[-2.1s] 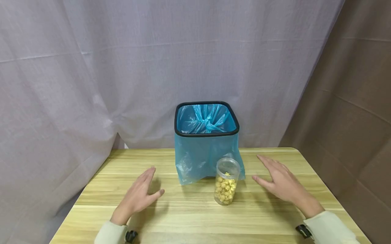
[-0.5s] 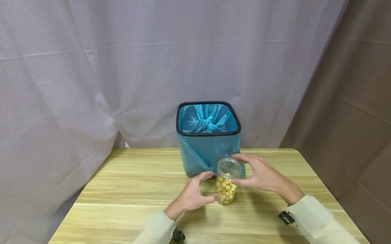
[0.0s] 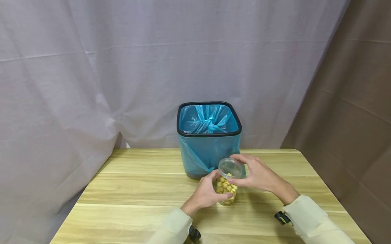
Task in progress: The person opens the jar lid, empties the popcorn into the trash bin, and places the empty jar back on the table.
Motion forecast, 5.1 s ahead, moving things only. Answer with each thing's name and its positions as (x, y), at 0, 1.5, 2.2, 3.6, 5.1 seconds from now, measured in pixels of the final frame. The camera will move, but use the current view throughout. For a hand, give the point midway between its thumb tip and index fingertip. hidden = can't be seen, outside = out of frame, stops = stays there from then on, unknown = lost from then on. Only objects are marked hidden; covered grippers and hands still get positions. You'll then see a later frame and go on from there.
clear plastic jar: (227, 185) (212, 182) (197, 184) (200, 188) (204, 191)
clear round jar lid: (230, 167) (219, 170) (210, 174) (218, 180) (222, 185)
yellow popcorn: (226, 189) (209, 186) (193, 186) (199, 189) (202, 193)
left hand: (235, 182) (224, 182) (208, 184) (212, 187) (216, 191)
right hand: (235, 169) (228, 171) (219, 174) (222, 182) (226, 186)

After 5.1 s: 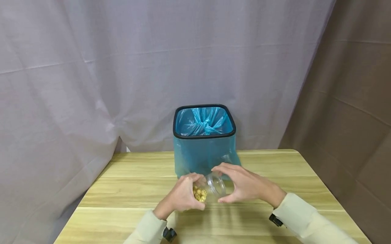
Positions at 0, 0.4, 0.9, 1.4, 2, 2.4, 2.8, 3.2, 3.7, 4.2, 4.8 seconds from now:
clear plastic jar: (200, 191) (199, 189) (200, 189) (199, 190) (195, 198) (197, 193) stops
yellow popcorn: (199, 193) (198, 191) (199, 190) (198, 192) (192, 202) (196, 197) stops
left hand: (212, 191) (211, 191) (212, 189) (211, 192) (210, 199) (211, 193) stops

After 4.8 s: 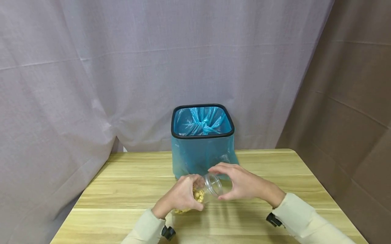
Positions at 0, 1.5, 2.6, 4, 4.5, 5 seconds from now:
clear plastic jar: (196, 194) (193, 193) (181, 193) (168, 193) (151, 177) (142, 150)
clear round jar lid: (214, 184) (216, 178) (230, 187) (231, 208) stops
yellow popcorn: (197, 197) (193, 197) (181, 196) (167, 195) (151, 180) (141, 154)
left hand: (211, 194) (208, 193) (196, 191) (183, 190) (168, 175) (157, 151)
right hand: (219, 184) (221, 178) (234, 187) (235, 191) (246, 147) (234, 124)

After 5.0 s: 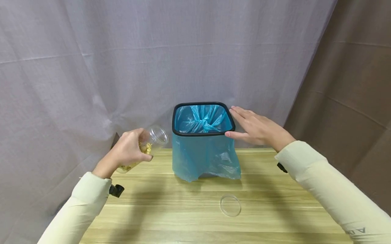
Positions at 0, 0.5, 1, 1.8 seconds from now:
clear plastic jar: (144, 147) (150, 132) (152, 124) (150, 111)
yellow popcorn: (142, 150) (148, 137) (152, 129) (146, 114)
left hand: (158, 148) (161, 135) (165, 125) (167, 115)

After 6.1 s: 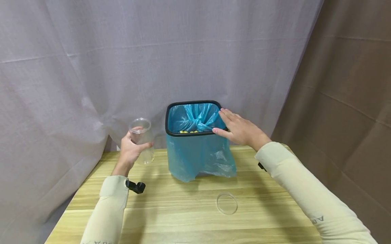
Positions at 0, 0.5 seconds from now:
clear plastic jar: (143, 141) (148, 157)
left hand: (156, 136) (160, 152)

